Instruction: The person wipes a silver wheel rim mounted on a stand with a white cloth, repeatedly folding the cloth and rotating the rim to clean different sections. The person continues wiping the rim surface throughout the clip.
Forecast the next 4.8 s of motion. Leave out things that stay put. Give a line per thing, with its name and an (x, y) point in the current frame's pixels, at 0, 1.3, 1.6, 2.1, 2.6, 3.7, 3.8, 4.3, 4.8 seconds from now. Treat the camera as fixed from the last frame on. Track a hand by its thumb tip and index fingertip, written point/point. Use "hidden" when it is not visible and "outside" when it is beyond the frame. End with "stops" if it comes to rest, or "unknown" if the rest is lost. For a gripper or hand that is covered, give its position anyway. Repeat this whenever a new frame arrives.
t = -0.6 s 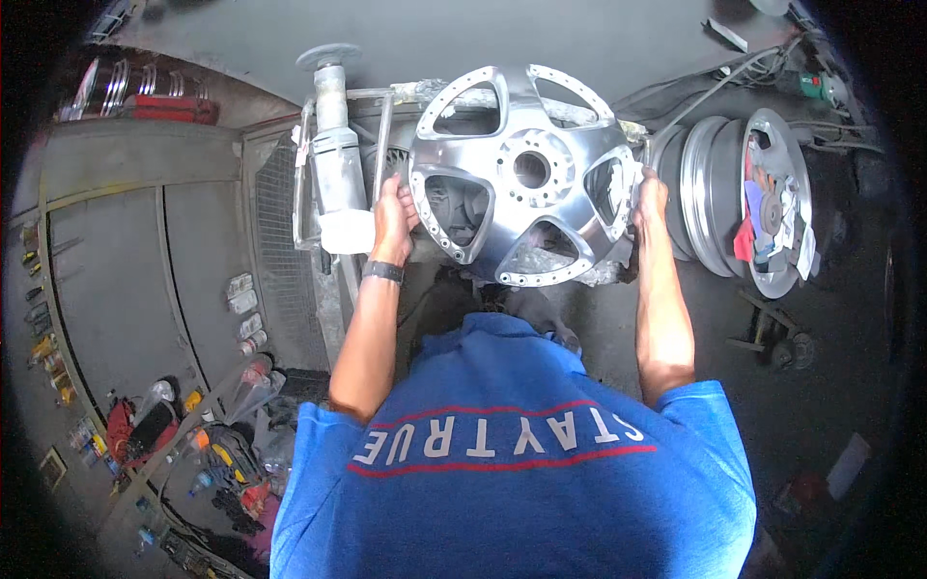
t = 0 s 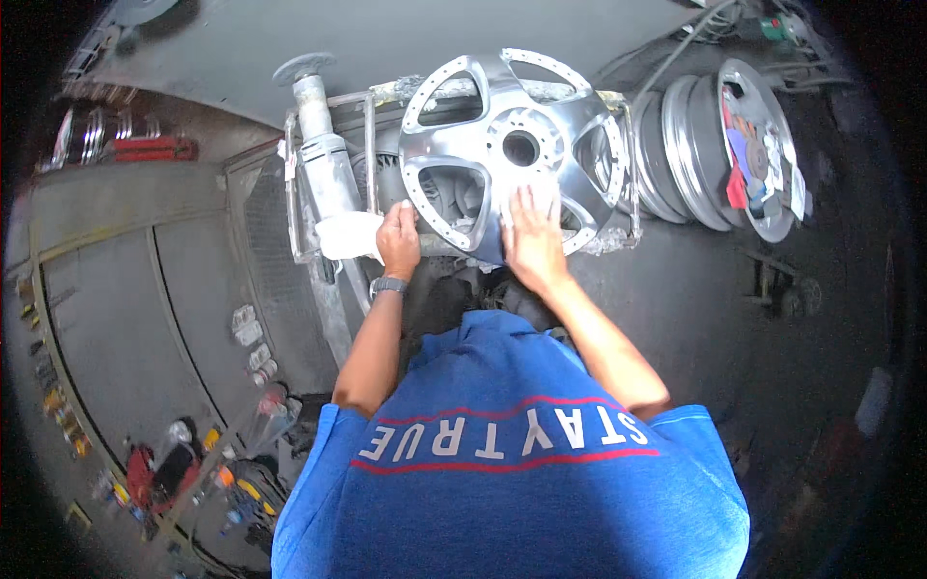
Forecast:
white wiping cloth: (530, 194) (505, 224) (561, 185) (516, 215) (504, 225) (507, 215) (502, 230) (526, 210) (508, 220)
left hand: (403, 204)/(412, 209) (417, 204)/(417, 212) (417, 204)/(416, 213) (421, 208)/(419, 219) stops
right hand: (509, 222)/(519, 189) (483, 249)/(494, 216) (537, 205)/(554, 177) (500, 244)/(510, 210) (485, 262)/(493, 224) (480, 247)/(492, 210) (482, 261)/(492, 223) (508, 229)/(520, 197) (487, 248)/(494, 215)

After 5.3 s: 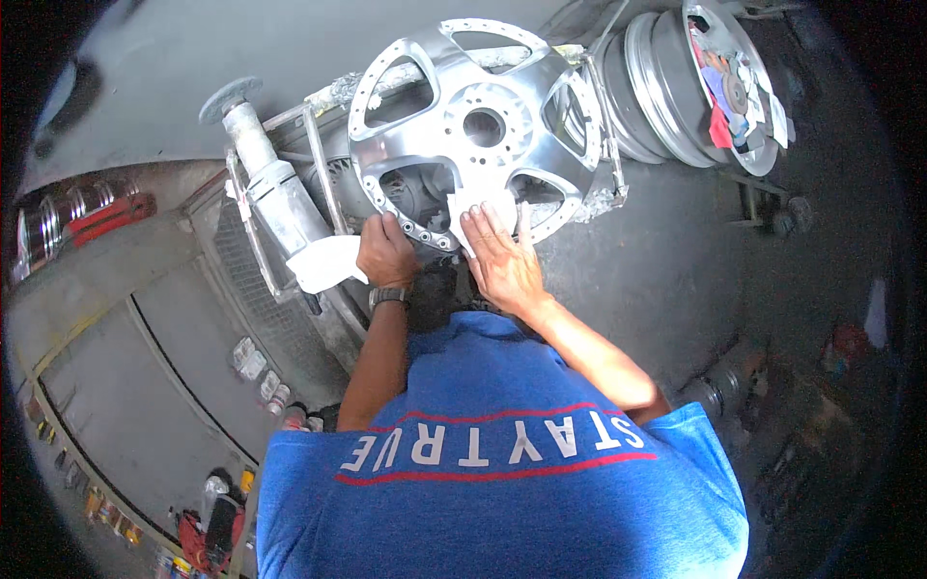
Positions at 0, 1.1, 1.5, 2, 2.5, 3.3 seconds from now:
white wiping cloth: (479, 210) (550, 144) (540, 156) (465, 179) (468, 196) (534, 116)
left hand: (388, 214)/(388, 226) (352, 221)/(357, 232) (354, 221)/(354, 229) (355, 220)/(360, 229) (358, 212)/(360, 221) (359, 211)/(363, 217)
right hand: (473, 252)/(468, 212) (551, 194)/(540, 160) (554, 203)/(536, 175) (477, 227)/(455, 195) (488, 238)/(464, 203) (538, 152)/(527, 117)

